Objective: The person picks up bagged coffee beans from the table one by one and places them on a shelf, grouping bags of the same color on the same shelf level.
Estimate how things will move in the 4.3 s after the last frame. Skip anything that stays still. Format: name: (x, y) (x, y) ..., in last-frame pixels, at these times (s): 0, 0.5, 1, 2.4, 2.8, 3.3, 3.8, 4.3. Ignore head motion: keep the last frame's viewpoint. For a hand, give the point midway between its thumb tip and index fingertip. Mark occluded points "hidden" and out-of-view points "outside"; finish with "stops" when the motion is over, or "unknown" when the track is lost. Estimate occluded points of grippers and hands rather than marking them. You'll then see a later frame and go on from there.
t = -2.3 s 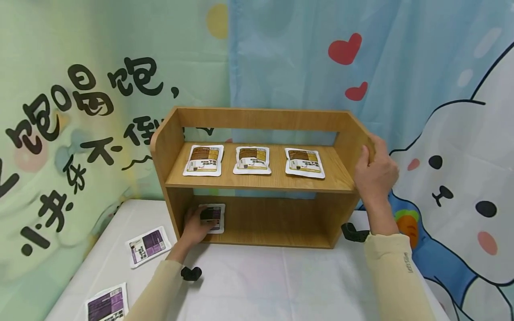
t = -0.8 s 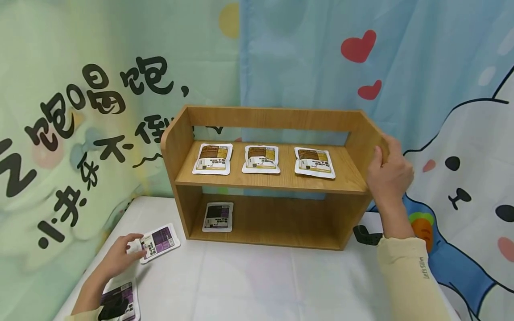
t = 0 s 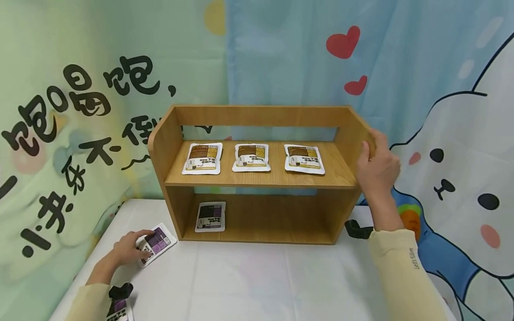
purple and white coffee bag: (155, 243) (157, 250) (160, 255) (235, 226) (246, 217) (251, 213) stops
left hand: (176, 238) (183, 243) (188, 248) (257, 220) (267, 212) (273, 210) stops

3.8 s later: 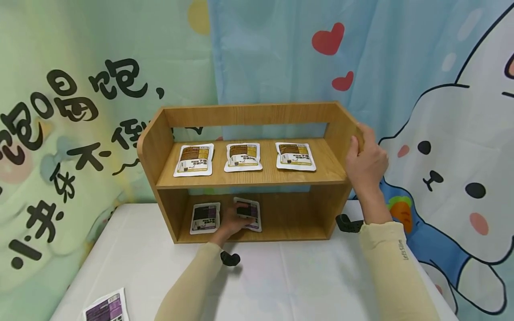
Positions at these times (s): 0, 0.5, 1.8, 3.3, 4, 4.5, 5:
purple and white coffee bag: (106, 310) (106, 310) (106, 310) hidden hidden (169, 271) (206, 254)
left hand: (268, 209) (267, 208) (238, 226) unknown

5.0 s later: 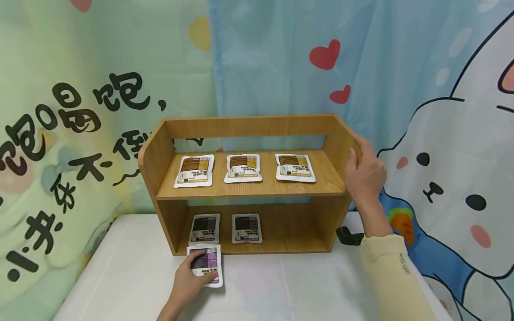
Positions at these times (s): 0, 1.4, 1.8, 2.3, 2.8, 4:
purple and white coffee bag: (205, 266) (258, 235) (268, 225) (279, 218) (284, 221) (292, 226)
left hand: (231, 253) (281, 225) (290, 216) (300, 210) (305, 213) (311, 217)

